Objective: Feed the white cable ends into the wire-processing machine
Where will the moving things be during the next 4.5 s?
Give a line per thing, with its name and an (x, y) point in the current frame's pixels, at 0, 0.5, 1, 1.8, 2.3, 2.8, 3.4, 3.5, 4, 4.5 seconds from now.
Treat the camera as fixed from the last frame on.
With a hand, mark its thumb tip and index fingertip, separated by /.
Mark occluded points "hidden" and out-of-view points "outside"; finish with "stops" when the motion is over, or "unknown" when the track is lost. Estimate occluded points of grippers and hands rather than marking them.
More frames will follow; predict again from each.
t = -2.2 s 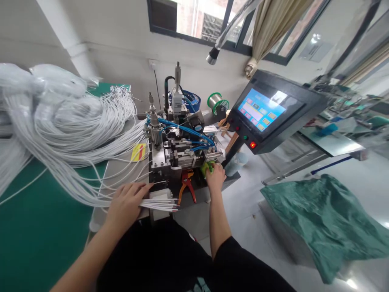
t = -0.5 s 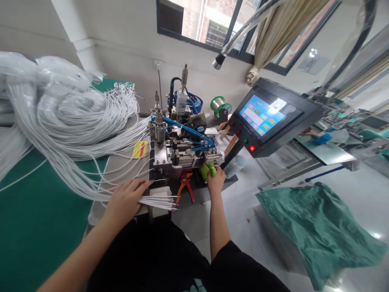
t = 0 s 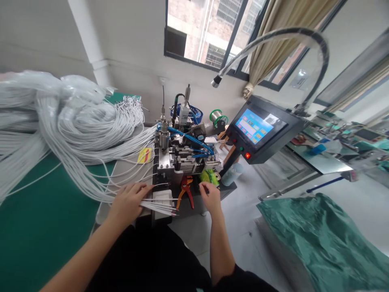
bunch of white cables: (149, 204) (150, 208) (148, 210) (150, 216) (150, 214) (149, 211) (149, 208) stops
white cable: hidden hidden hidden (165, 198) (167, 189) (162, 189) (160, 187) (160, 187) (159, 187) (161, 185)
left hand: (141, 197)/(152, 187) (144, 194)/(153, 188) (144, 197)/(155, 191) (149, 200)/(158, 196) (144, 198)/(159, 191) (148, 197)/(155, 193) (143, 195)/(152, 191) (144, 194)/(151, 192) (144, 194)/(150, 194) (142, 196)/(154, 189)
right hand: (202, 186)/(198, 186) (190, 198)/(187, 199) (165, 216)/(165, 216) (179, 195)/(180, 196) (178, 181)/(178, 184) (174, 180)/(172, 182) (172, 180)/(170, 180) (172, 181)/(171, 180) (171, 180)/(169, 179) (170, 183)/(169, 183)

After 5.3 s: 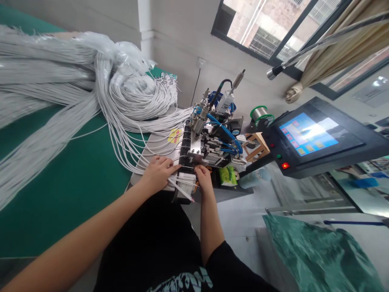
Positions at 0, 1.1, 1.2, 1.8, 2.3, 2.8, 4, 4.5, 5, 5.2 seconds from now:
white cable: hidden (184, 185) (185, 186) (188, 169) (185, 170) (187, 167) (182, 156) hidden hidden hidden
white cable: hidden hidden hidden hidden hidden hidden (183, 186) (185, 181) (189, 170) (188, 170)
left hand: (167, 173)/(180, 166) (172, 172)/(180, 169) (172, 172)/(180, 170) (175, 171)/(180, 169) (170, 169)/(177, 171) (168, 170)/(181, 167) (172, 170)/(180, 165) (173, 174)/(182, 171) (176, 174)/(182, 170) (176, 173)/(180, 171)
right hand: (195, 168)/(195, 173) (192, 186)/(192, 187) (192, 189)/(192, 190) (199, 170)/(197, 171) (197, 167)/(194, 167) (196, 169)/(195, 170) (196, 191)/(194, 190) (197, 182)/(196, 183) (200, 167)/(198, 168) (201, 167)/(198, 165)

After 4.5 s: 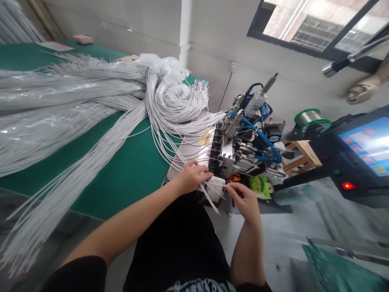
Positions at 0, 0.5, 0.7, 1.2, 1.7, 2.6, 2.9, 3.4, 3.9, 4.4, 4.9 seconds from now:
white cable: (216, 185) (220, 174) (219, 174) (218, 172) (217, 171) (216, 171) (214, 171) (210, 163) hidden hidden hidden
white cable: hidden hidden hidden hidden hidden hidden hidden hidden (213, 189) (222, 183) (219, 180)
left hand: (203, 176)/(212, 174) (208, 176)/(213, 173) (207, 175)/(211, 174) (200, 172)/(209, 172) (199, 174)/(210, 171) (198, 175)/(209, 170) (200, 174)/(208, 171) (201, 170)/(204, 168) (202, 170)/(208, 167) (210, 185)/(215, 182) (208, 179)/(212, 178)
right hand: (228, 188)/(226, 189) (231, 173)/(229, 174) (232, 173)/(228, 171) (230, 174)/(226, 172) (227, 173)/(225, 174) (225, 173)/(225, 178) (225, 173)/(225, 178) (229, 175)/(229, 182) (224, 201)/(225, 203) (235, 185)/(233, 186) (235, 183)/(229, 181)

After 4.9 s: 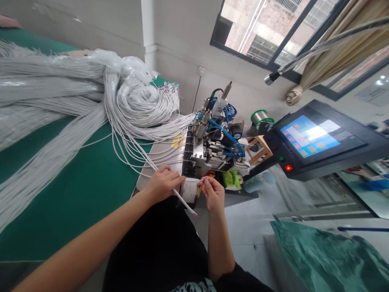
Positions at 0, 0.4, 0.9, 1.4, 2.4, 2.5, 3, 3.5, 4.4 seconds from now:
bunch of white cables: (176, 192) (177, 192) (177, 191) (176, 188) (175, 187) (175, 186) (174, 185) (171, 182) (183, 198)
white cable: (193, 180) (192, 179) (191, 175) (189, 172) (189, 171) (189, 172) (188, 171) (182, 161) hidden
left hand: (181, 181)/(185, 179) (179, 178)/(186, 177) (175, 178)/(185, 176) (173, 176)/(184, 173) (172, 176)/(182, 171) (172, 176)/(182, 171) (169, 175)/(181, 171) (164, 171)/(173, 165) (187, 188)/(193, 182)
right hand: (206, 180)/(202, 179) (204, 178)/(201, 177) (200, 176)/(199, 177) (199, 172)/(198, 176) (198, 172)/(199, 176) (198, 172)/(199, 177) (204, 174)/(203, 178) (200, 189)/(198, 190) (203, 188)/(205, 191)

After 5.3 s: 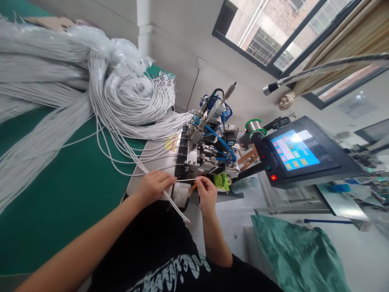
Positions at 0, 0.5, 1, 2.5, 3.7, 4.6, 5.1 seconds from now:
white cable: (184, 182) (182, 178) (181, 176) (177, 166) hidden hidden hidden
white cable: hidden hidden hidden (176, 208) (182, 178) (183, 176) (179, 165)
left hand: (173, 183)/(176, 180) (170, 178)/(169, 180) (163, 178)/(174, 175) (167, 179)/(173, 175) (166, 181)/(175, 178) (165, 180)/(177, 176) (168, 178)/(174, 170)
right hand: (197, 180)/(195, 179) (196, 175)/(191, 174) (191, 177)/(190, 179) (183, 222)/(184, 226) (192, 179)/(191, 179) (190, 175)/(190, 181) (196, 194)/(195, 199)

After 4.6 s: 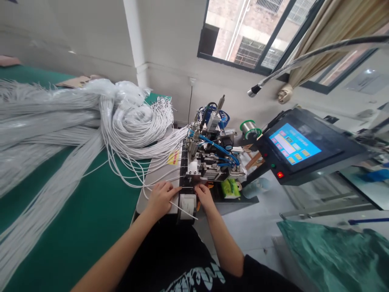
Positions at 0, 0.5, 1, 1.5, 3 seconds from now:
white cable: (187, 187) (181, 177) hidden hidden hidden
white cable: (181, 209) (179, 209) (184, 213) (189, 197) (185, 188)
left hand: (170, 194)/(181, 188) (172, 192)/(178, 183) (176, 196)/(181, 192) (176, 201)/(184, 198) (170, 192)/(176, 188)
right hand: (194, 186)/(195, 192) (201, 204)/(201, 209) (197, 220)/(197, 225) (199, 192)/(197, 193) (197, 188)/(197, 196)

